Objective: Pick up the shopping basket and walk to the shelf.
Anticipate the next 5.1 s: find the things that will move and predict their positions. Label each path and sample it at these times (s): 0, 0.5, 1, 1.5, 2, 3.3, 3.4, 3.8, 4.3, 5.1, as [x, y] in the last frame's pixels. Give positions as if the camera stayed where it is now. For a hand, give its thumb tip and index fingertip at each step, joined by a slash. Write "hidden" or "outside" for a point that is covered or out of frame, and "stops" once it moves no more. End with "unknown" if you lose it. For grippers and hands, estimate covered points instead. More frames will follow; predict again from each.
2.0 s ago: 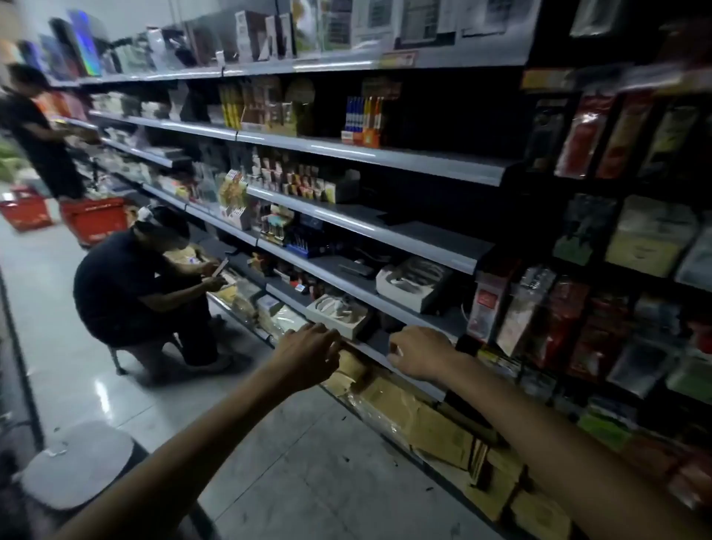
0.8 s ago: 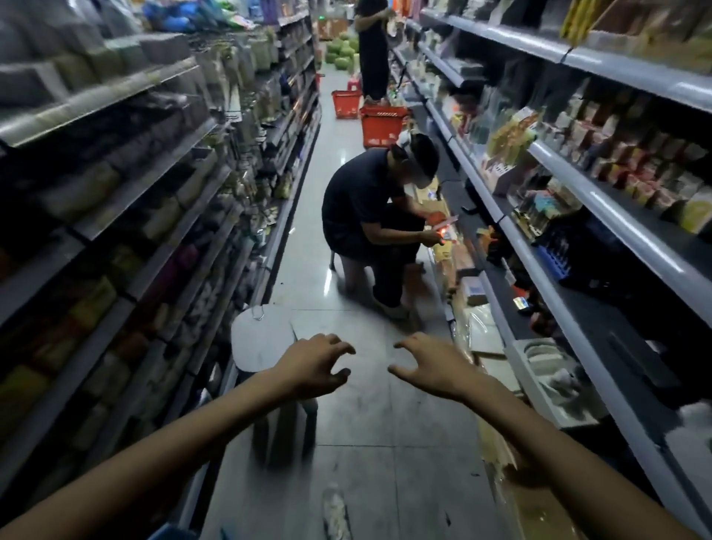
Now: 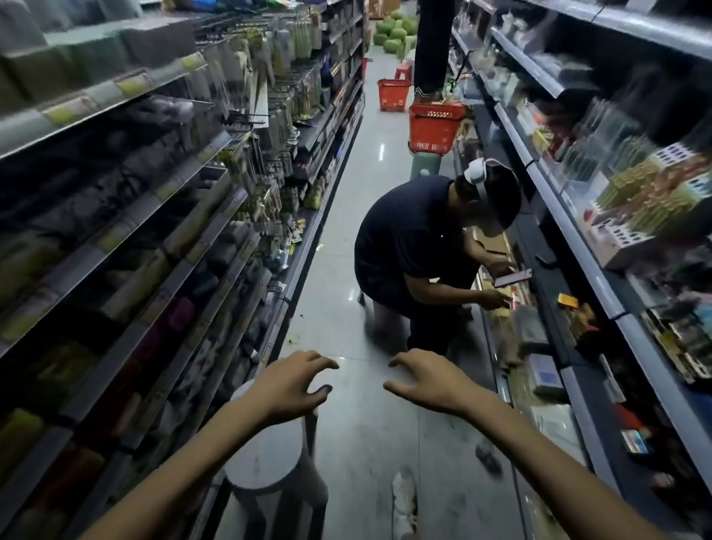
left hand: [331, 385]/[338, 364] [344, 260]/[338, 247] [320, 199]/[313, 198] [321, 158]/[317, 160] [340, 118]/[337, 120] [364, 76]/[364, 78] [365, 74]/[365, 76] [366, 70]/[365, 71] [372, 58]/[370, 56] [379, 48]/[378, 49]
right hand: [385, 384]/[391, 366] [391, 248]/[395, 242] [360, 196]/[366, 197] [354, 155]/[356, 157] [362, 121]/[367, 125] [378, 76]/[381, 78] [379, 73]/[381, 75] [378, 68]/[381, 71] [381, 58]/[386, 56] [386, 51]/[389, 53]

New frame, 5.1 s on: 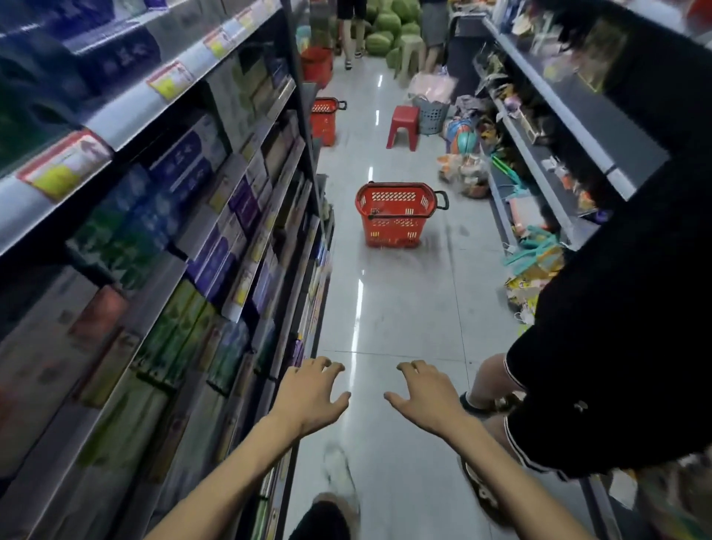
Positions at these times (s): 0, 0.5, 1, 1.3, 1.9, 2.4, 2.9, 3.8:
red shopping basket: [395, 214] [395, 214] [395, 214] [395, 214] [395, 214] [397, 216] [396, 225] [399, 228]
left hand: [350, 391]/[342, 364] [364, 246]/[359, 236] [390, 183]/[381, 193] [396, 165]/[386, 178] [377, 178]/[372, 178] [366, 201]/[359, 198] [364, 208]/[356, 202] [368, 199]/[366, 199]
right hand: [387, 392]/[401, 366] [400, 245]/[411, 238] [427, 187]/[432, 195] [435, 167]/[445, 173] [425, 178]/[427, 182] [434, 200]/[435, 201] stops

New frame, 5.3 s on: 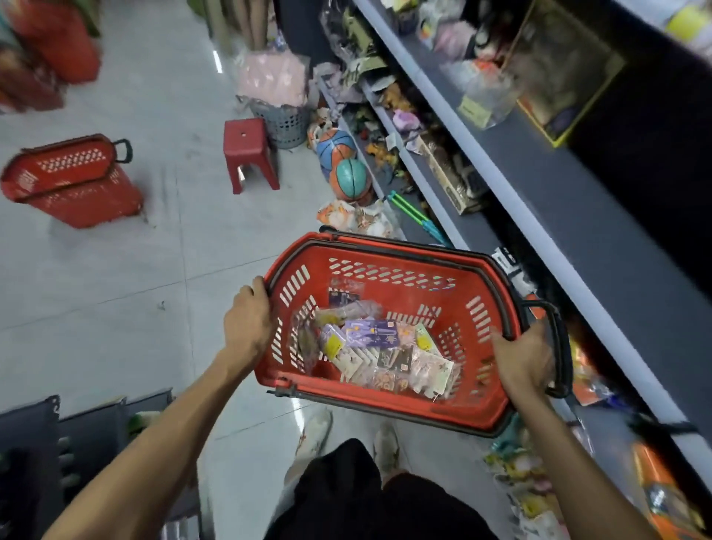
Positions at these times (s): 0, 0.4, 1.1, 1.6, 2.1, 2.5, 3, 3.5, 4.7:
red shopping basket: [389, 334] [421, 374] outside outside outside hidden hidden hidden hidden
left hand: [280, 306]/[262, 293] [339, 289]/[334, 268] [492, 520]/[551, 504] outside unknown
right hand: [493, 331]/[527, 335] [532, 445]/[574, 480] outside outside unknown

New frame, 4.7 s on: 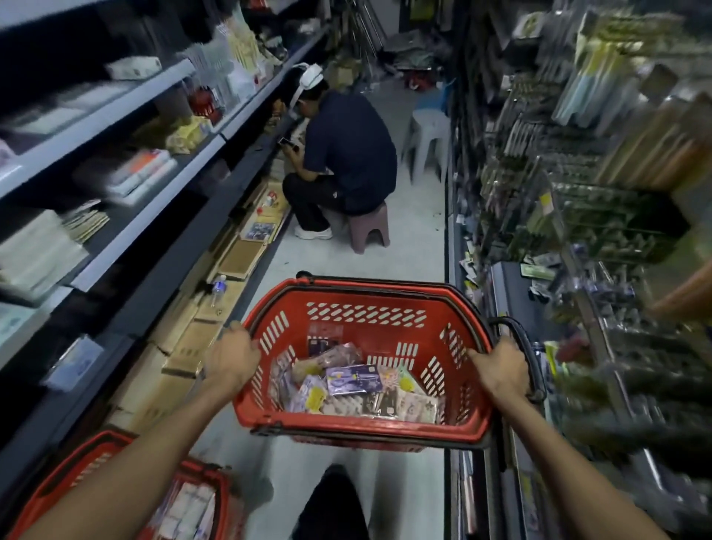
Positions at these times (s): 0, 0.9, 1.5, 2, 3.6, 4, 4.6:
red shopping basket: [365, 364] [406, 192] [420, 139] [427, 112] [414, 79] [417, 73] [422, 63]
left hand: [254, 339]/[240, 341] [340, 175]/[332, 175] [368, 122]/[361, 121] [384, 96]/[379, 96] unknown
right hand: [467, 350]/[493, 353] [470, 189]/[490, 193] [473, 141]/[488, 146] [473, 116]/[486, 120] [447, 74]/[457, 79] unknown

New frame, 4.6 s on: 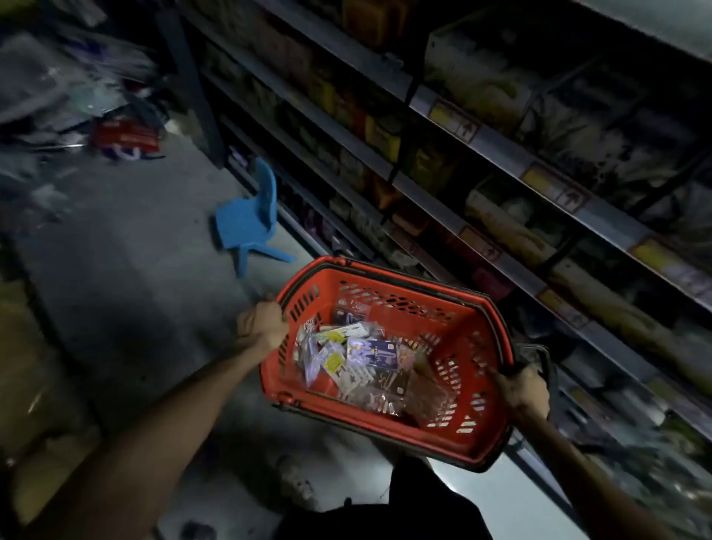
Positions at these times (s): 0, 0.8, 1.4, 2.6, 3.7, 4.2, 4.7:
red shopping basket: [387, 363] [396, 377] [335, 332] [325, 292] [334, 264] [339, 266] [341, 267]
left hand: [284, 312]/[273, 316] [353, 268]/[347, 258] [351, 241]/[351, 229] [305, 247]/[311, 209] [278, 283]/[283, 254] [278, 277]/[281, 249] [279, 266]/[286, 245]
right hand: [486, 365]/[513, 376] [471, 456]/[486, 490] [348, 431]/[348, 471] [288, 362]/[279, 386] [303, 331]/[305, 333] [349, 314]/[384, 327] [344, 315]/[377, 332]

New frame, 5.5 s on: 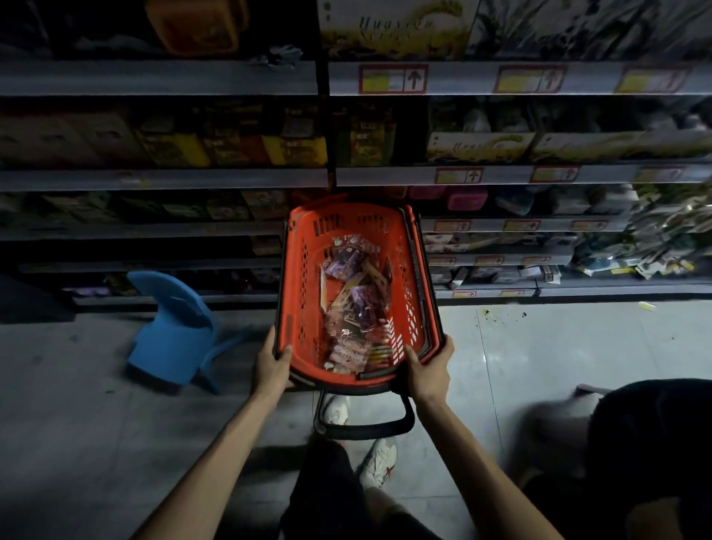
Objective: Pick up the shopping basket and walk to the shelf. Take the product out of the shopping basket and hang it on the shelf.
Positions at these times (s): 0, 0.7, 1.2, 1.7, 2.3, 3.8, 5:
red shopping basket: [358, 296] [356, 293] [358, 293] [359, 293] [354, 292] [347, 287] [347, 287]
purple and blue packaged card holder: [365, 304] [365, 304] [365, 304] [365, 304] [365, 304] [354, 281] [348, 278]
left hand: [289, 345]/[277, 322] [293, 331]/[286, 331] [295, 365]/[293, 338] [289, 357]/[289, 342] [307, 300]/[304, 301] [330, 285]/[341, 239] [342, 260]/[337, 250]
right hand: [405, 345]/[440, 337] [416, 326]/[443, 308] [373, 376]/[384, 354] [370, 375]/[384, 365] [338, 333]/[348, 332] [376, 273]/[386, 262] [377, 306]/[383, 305]

